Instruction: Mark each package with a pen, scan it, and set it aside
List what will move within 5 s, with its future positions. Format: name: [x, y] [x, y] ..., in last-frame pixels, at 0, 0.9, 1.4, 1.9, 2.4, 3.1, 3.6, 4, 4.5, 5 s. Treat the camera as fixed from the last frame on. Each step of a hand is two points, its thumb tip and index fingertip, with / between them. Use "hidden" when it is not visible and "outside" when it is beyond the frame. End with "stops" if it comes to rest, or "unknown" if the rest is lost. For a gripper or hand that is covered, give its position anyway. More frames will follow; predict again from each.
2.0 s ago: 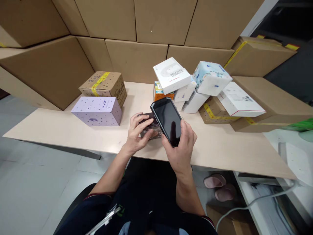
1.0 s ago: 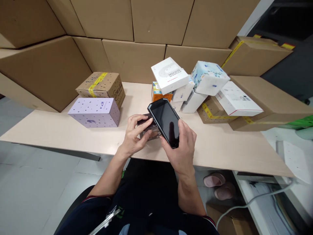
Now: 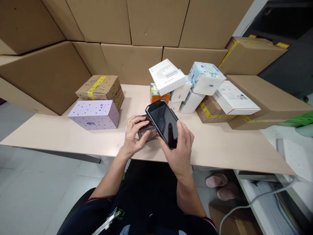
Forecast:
black handheld scanner: [164, 123] [204, 138] [204, 135] [206, 137] stops
dark brown box: [148, 129] [130, 117] [128, 92] [130, 100] stops
white power bank box: [167, 76] [167, 76] [167, 76] [165, 78] [155, 138] [151, 128] [154, 135] [154, 137] [157, 138] [158, 132]
pen: hidden [175, 133] [175, 133] [175, 133] [175, 133] [175, 130] [183, 129] [188, 133] [195, 137] [211, 139]
left hand: [150, 131]/[149, 123] [131, 130]/[120, 117] [157, 103]/[147, 86] [163, 99]/[156, 83] [128, 149]/[136, 149] [135, 136]/[127, 119] [134, 145]/[134, 139] [128, 142]/[136, 140] [149, 152]/[151, 125] [152, 142]/[153, 131]
right hand: [161, 137]/[178, 119] [197, 143]/[217, 137] [196, 140]/[213, 135] [210, 144]/[219, 138] [177, 132]/[179, 123] [173, 134]/[176, 126] [189, 135]/[185, 129] [189, 138]/[189, 132] [191, 137]/[194, 135] [201, 134]/[204, 130]

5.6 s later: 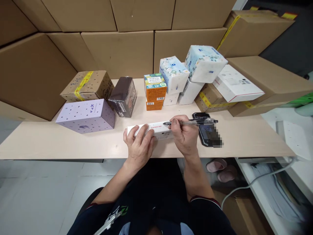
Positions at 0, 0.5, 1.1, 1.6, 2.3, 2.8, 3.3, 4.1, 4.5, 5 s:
black handheld scanner: [207, 131] [207, 131] [207, 131] [207, 131] [205, 128] [171, 132] [168, 132] stops
pen: [190, 122] [186, 121] [189, 129] [180, 118] stops
right hand: [173, 119]/[170, 123] [172, 119]/[168, 124] [189, 128]/[182, 118] [187, 126]/[185, 115] [199, 134]/[216, 125] [168, 144]/[185, 129] [164, 143]/[180, 128] stops

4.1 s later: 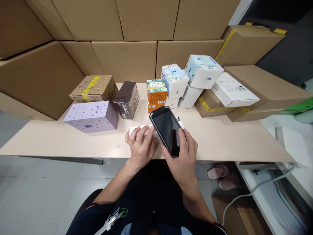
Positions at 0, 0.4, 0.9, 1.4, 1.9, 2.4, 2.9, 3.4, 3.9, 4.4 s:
black handheld scanner: [168, 131] [167, 130] [167, 131] [168, 131] [180, 128] [212, 131] [207, 134] stops
white power bank box: [154, 132] [154, 132] [155, 132] [155, 132] [157, 132] [157, 131] [152, 124] [142, 140] [132, 121] [138, 94]
left hand: [154, 138]/[154, 127] [154, 139]/[154, 127] [153, 138]/[154, 126] [153, 139]/[154, 127] [152, 138]/[154, 127] [152, 138]/[154, 127] [146, 129]/[146, 117] [133, 165]/[134, 139] [125, 140]/[133, 124] [140, 110]/[142, 98]
right hand: [163, 144]/[180, 128] [164, 144]/[179, 129] [163, 144]/[180, 128] [164, 144]/[180, 128] [173, 141]/[194, 126] [201, 140]/[228, 132] [200, 140]/[218, 133] [200, 140]/[216, 133] stops

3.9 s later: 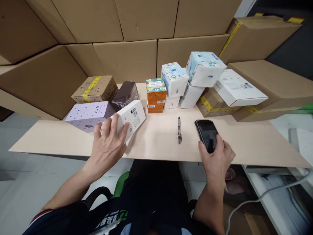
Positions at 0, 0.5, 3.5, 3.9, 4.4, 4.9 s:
white power bank box: [129, 121] [133, 94] [134, 99] stops
orange and teal carton: [156, 90] [156, 90] [150, 131] [150, 132] [151, 131] [156, 131]
left hand: [123, 140]/[131, 124] [138, 110]/[141, 97] unknown
right hand: [201, 142]/[216, 135] [201, 141]/[216, 134] [158, 145]/[159, 133] [161, 144]/[160, 135] [163, 143]/[161, 136] [180, 131]/[179, 123]

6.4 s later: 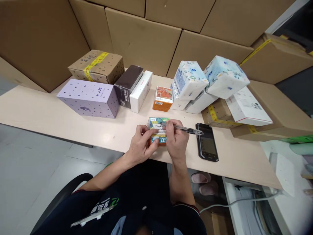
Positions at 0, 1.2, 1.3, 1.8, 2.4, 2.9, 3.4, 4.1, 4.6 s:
black handheld scanner: [207, 142] [207, 142] [207, 142] [205, 139] [190, 139] [171, 135] [171, 135] [171, 134] [200, 140]
pen: [183, 129] [183, 133] [179, 134] [175, 133] stops
left hand: [157, 140]/[158, 131] [156, 139]/[158, 130] [156, 138]/[158, 129] [157, 139]/[158, 129] [158, 141]/[159, 131] [156, 141]/[156, 127] [156, 141]/[157, 128] [155, 142]/[155, 127] [156, 144]/[150, 114]
right hand: [170, 123]/[166, 124] [185, 133]/[180, 123] [184, 135]/[177, 125] [194, 141]/[212, 134] [182, 151]/[203, 141] [161, 149]/[181, 138] [161, 149]/[180, 137] [160, 148]/[181, 138] [190, 148]/[215, 143]

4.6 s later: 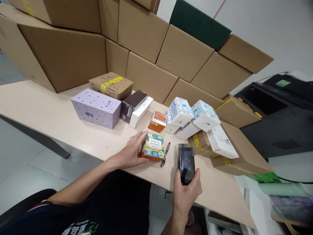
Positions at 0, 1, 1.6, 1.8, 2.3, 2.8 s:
orange and teal carton: [154, 146] hidden [97, 91] stops
orange and teal carton: [158, 121] [158, 121] [158, 121] [159, 120] [151, 140] [147, 140]
right hand: [177, 170]/[198, 168] [184, 173]/[200, 169] [169, 163]/[170, 159] [170, 163]/[169, 159] [168, 162]/[168, 157] [151, 156]/[156, 144]

